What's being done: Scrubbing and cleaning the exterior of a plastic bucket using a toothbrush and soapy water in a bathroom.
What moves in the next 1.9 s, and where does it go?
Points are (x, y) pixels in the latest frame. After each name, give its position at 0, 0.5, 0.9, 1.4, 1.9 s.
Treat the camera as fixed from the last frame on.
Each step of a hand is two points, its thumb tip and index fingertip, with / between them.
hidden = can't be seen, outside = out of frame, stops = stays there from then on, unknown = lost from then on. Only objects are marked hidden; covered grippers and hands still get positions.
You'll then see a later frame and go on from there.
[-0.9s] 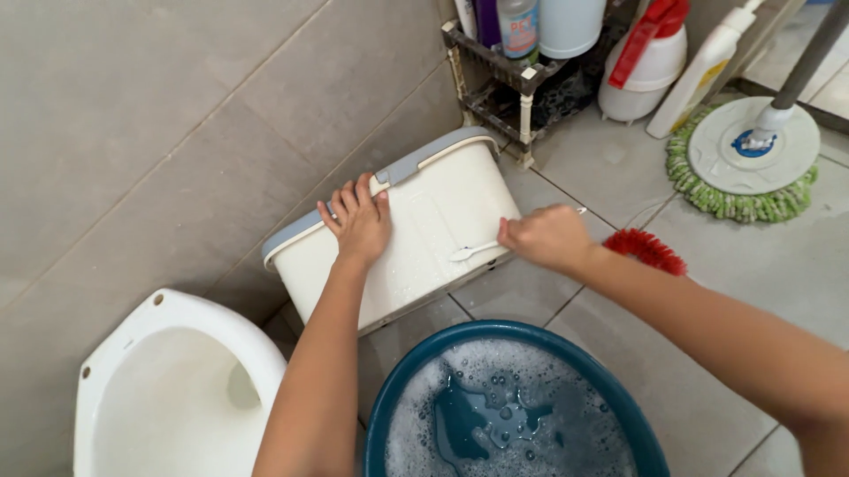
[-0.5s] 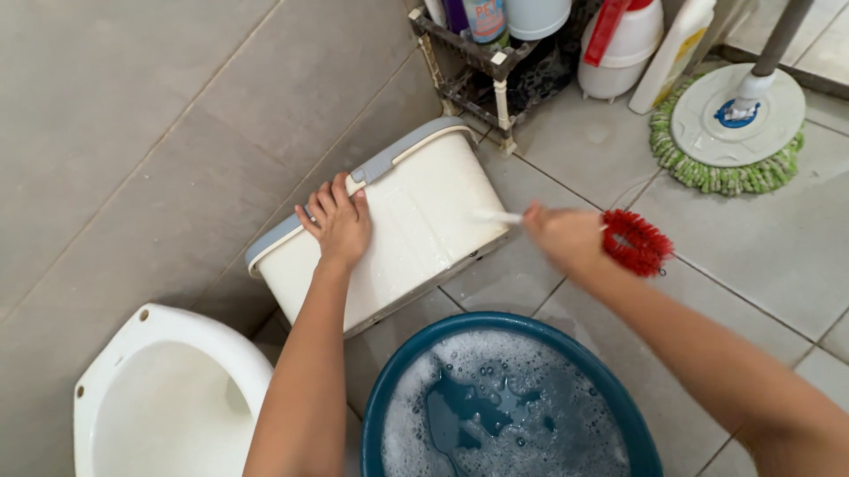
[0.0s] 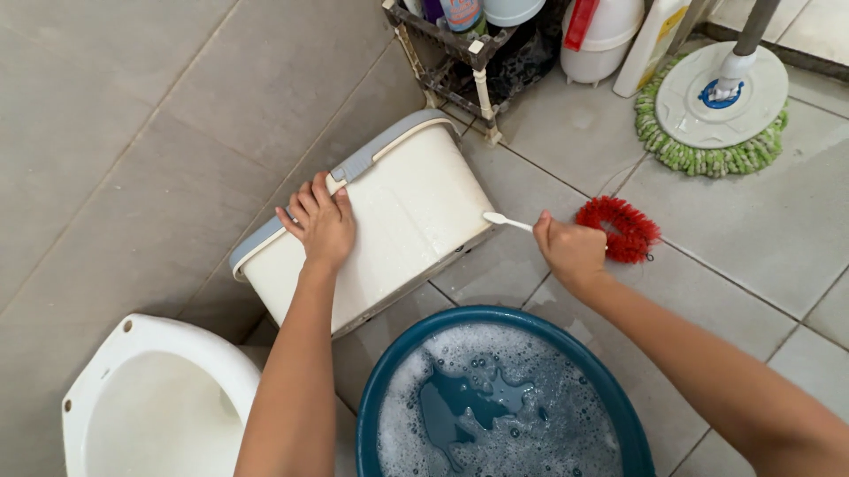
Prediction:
white toothbrush: (527, 228) (486, 244) (476, 252) (513, 228) (523, 235)
right hand: (542, 212)/(553, 237) (503, 226)/(518, 248) (497, 232)/(509, 247) (526, 219)/(537, 238) (531, 230)/(533, 254)

